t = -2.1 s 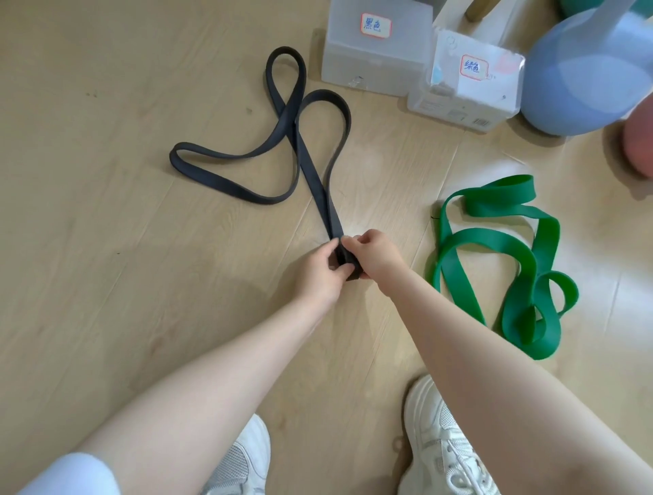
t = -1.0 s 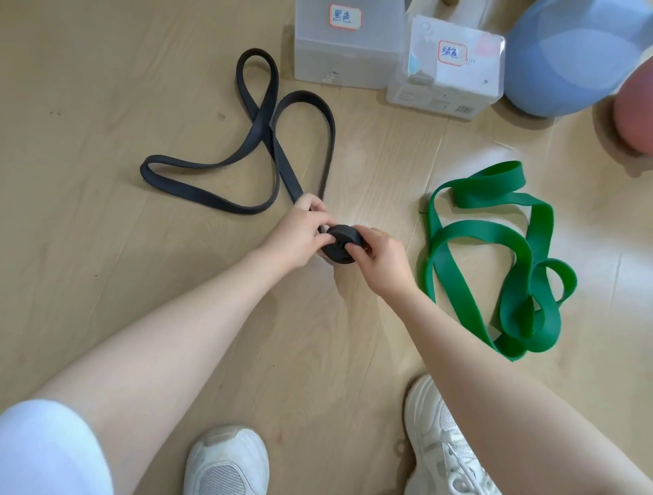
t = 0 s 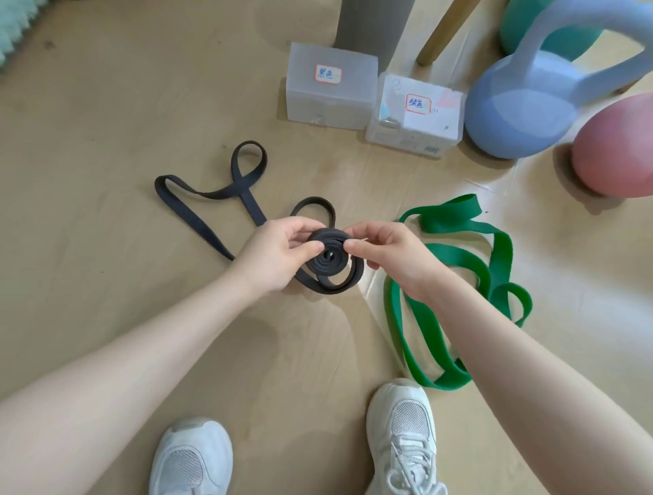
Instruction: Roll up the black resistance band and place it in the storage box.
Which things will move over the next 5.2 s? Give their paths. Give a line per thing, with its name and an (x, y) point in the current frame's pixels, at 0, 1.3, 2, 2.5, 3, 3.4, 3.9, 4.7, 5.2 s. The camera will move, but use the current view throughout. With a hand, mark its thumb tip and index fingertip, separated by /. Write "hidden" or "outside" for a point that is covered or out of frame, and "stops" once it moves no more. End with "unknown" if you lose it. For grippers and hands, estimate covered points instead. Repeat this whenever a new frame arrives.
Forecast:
black resistance band: (328, 253) (329, 236) (324, 232) (321, 288) (303, 250) (299, 244) (314, 277) (302, 253) (300, 227)
left hand: (321, 244)/(332, 228) (325, 228)/(331, 212) (315, 226)/(324, 217) (326, 285)/(325, 277) (303, 245)/(298, 234) (291, 236)/(288, 233) (311, 274)/(311, 266) (302, 244)/(312, 227) (293, 219)/(301, 204)
right hand: (341, 244)/(336, 239) (338, 246)/(341, 205) (336, 227)/(338, 212) (326, 278)/(331, 251) (339, 259)/(333, 232) (312, 247)/(312, 216) (322, 269)/(304, 241) (352, 243)/(337, 236) (316, 234)/(322, 212)

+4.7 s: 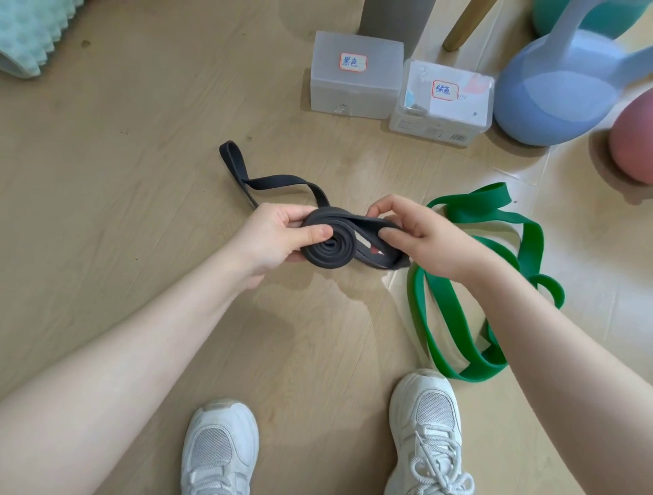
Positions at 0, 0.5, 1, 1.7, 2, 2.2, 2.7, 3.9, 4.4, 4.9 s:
black resistance band: (330, 239) (329, 213) (343, 270) hidden hidden hidden hidden hidden hidden hidden
left hand: (330, 230)/(340, 213) (322, 205)/(330, 190) (357, 264)/(356, 248) unknown
right hand: (379, 230)/(365, 222) (345, 220)/(351, 197) (347, 257)/(337, 237) unknown

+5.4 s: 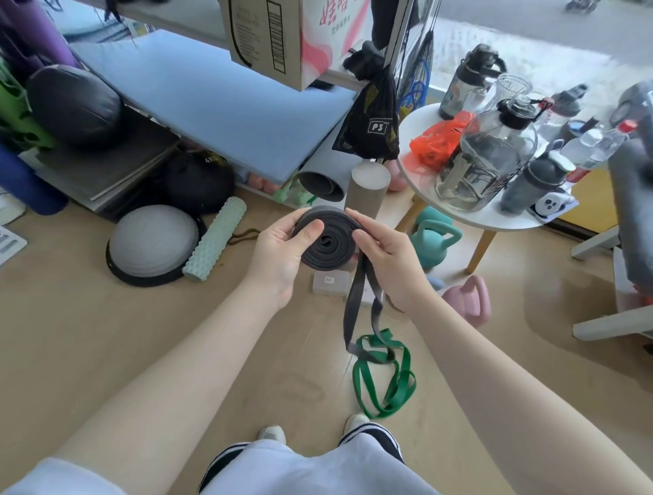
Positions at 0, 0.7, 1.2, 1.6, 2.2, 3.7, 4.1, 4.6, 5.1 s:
black resistance band: (326, 240) (289, 309) (280, 317) (312, 302) (362, 300) (349, 274) (356, 271) (366, 308) (370, 282)
left hand: (320, 221)/(323, 208) (292, 304)/(287, 297) (279, 308)/(274, 305) (309, 287)/(312, 284) (366, 288)/(362, 278) (348, 246)/(353, 241) (351, 241)/(353, 228) (377, 291)/(376, 282) (361, 259)/(371, 251)
right hand: (354, 233)/(346, 210) (294, 295)/(281, 261) (302, 313)/(291, 280) (342, 296)/(333, 269) (379, 289)/(365, 260) (388, 263)/(390, 258) (370, 274)/(387, 267) (373, 286)/(368, 268) (400, 282)/(405, 269)

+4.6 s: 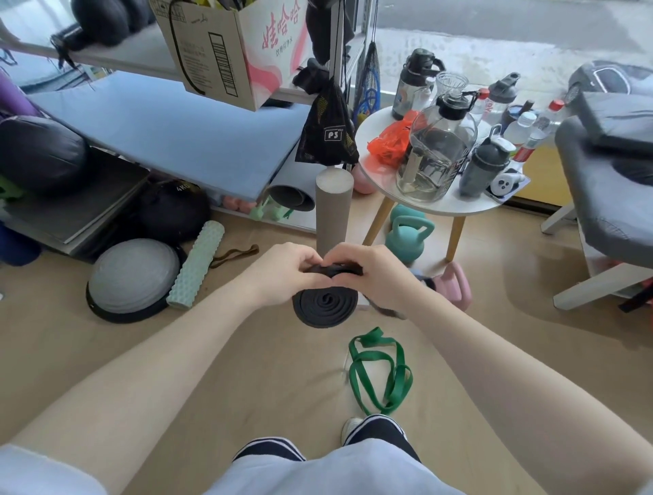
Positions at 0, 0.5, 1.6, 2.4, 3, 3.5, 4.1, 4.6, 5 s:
black resistance band: (325, 298) (325, 274) (280, 233) (316, 245) (311, 248) (325, 230) (334, 235) (335, 263) (331, 250)
left hand: (333, 281)/(332, 273) (314, 254)/(321, 245) (257, 221)/(262, 217) (311, 228)/(319, 217) (312, 232)/(316, 221) (309, 211)/(317, 198) (316, 228)/(321, 219) (339, 251)/(337, 241) (325, 236)/(323, 228)
right hand: (329, 277)/(323, 261) (353, 270)/(357, 257) (407, 244)/(399, 256) (365, 227)/(355, 217) (334, 246)/(329, 230) (353, 230)/(355, 209) (359, 229)/(365, 220) (347, 244)/(344, 231) (355, 248)/(363, 235)

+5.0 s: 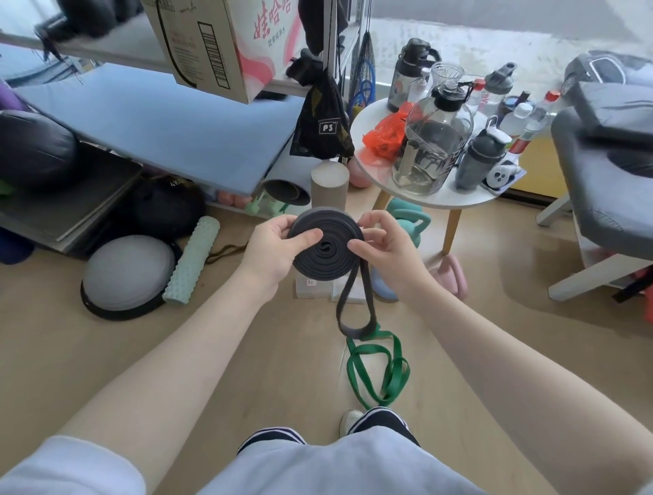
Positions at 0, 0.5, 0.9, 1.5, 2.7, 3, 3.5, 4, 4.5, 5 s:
black resistance band: (325, 245) (330, 277) (334, 266) (342, 275) (365, 271) (364, 259) (330, 252) (271, 257) (289, 292) (299, 302)
left hand: (320, 231)/(318, 223) (343, 260)/(342, 243) (331, 244)/(332, 232) (344, 252)/(353, 247) (357, 249)/(364, 236) (349, 241)/(352, 230) (312, 240)/(314, 236) (271, 245)/(274, 242) (294, 279)/(295, 282) (301, 295)/(303, 294)
right hand: (350, 243)/(358, 230) (341, 254)/(330, 242) (355, 255)/(353, 234) (350, 255)/(348, 227) (395, 251)/(396, 237) (398, 241)/(393, 231) (344, 252)/(354, 223) (283, 255)/(284, 236) (296, 288)/(294, 275) (306, 301)/(299, 291)

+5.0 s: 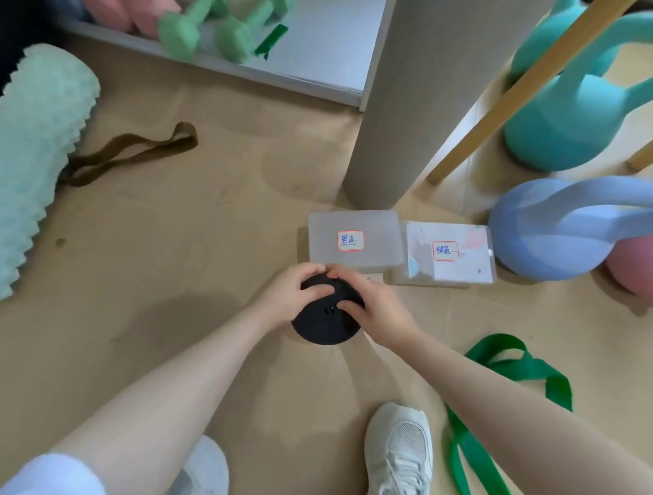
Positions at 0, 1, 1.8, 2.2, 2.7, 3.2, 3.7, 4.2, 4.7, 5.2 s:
black resistance band: (328, 310) (324, 313) (324, 354) (332, 309) (346, 284) (351, 284) (346, 289) (344, 296) stops
frosted plastic storage box with hinged lid: (354, 241) (354, 241) (353, 268) (357, 265) (366, 263) (366, 263) (357, 268) (356, 275) stops
left hand: (333, 289)/(338, 285) (327, 290)/(325, 269) (332, 323)/(337, 303) (327, 274)/(328, 273) (328, 251)/(330, 248) (328, 264)/(320, 268) (343, 313)/(323, 258) (338, 319)/(327, 259) (339, 320)/(323, 259) (340, 315)/(329, 262)
right hand: (346, 304)/(325, 273) (371, 253)/(357, 245) (380, 222)/(384, 213) (398, 214)/(405, 193) (345, 290)/(366, 249) (361, 278)/(366, 265) (356, 283)/(361, 262) (361, 284)/(357, 270) (375, 300)/(369, 276) (361, 301)/(357, 272)

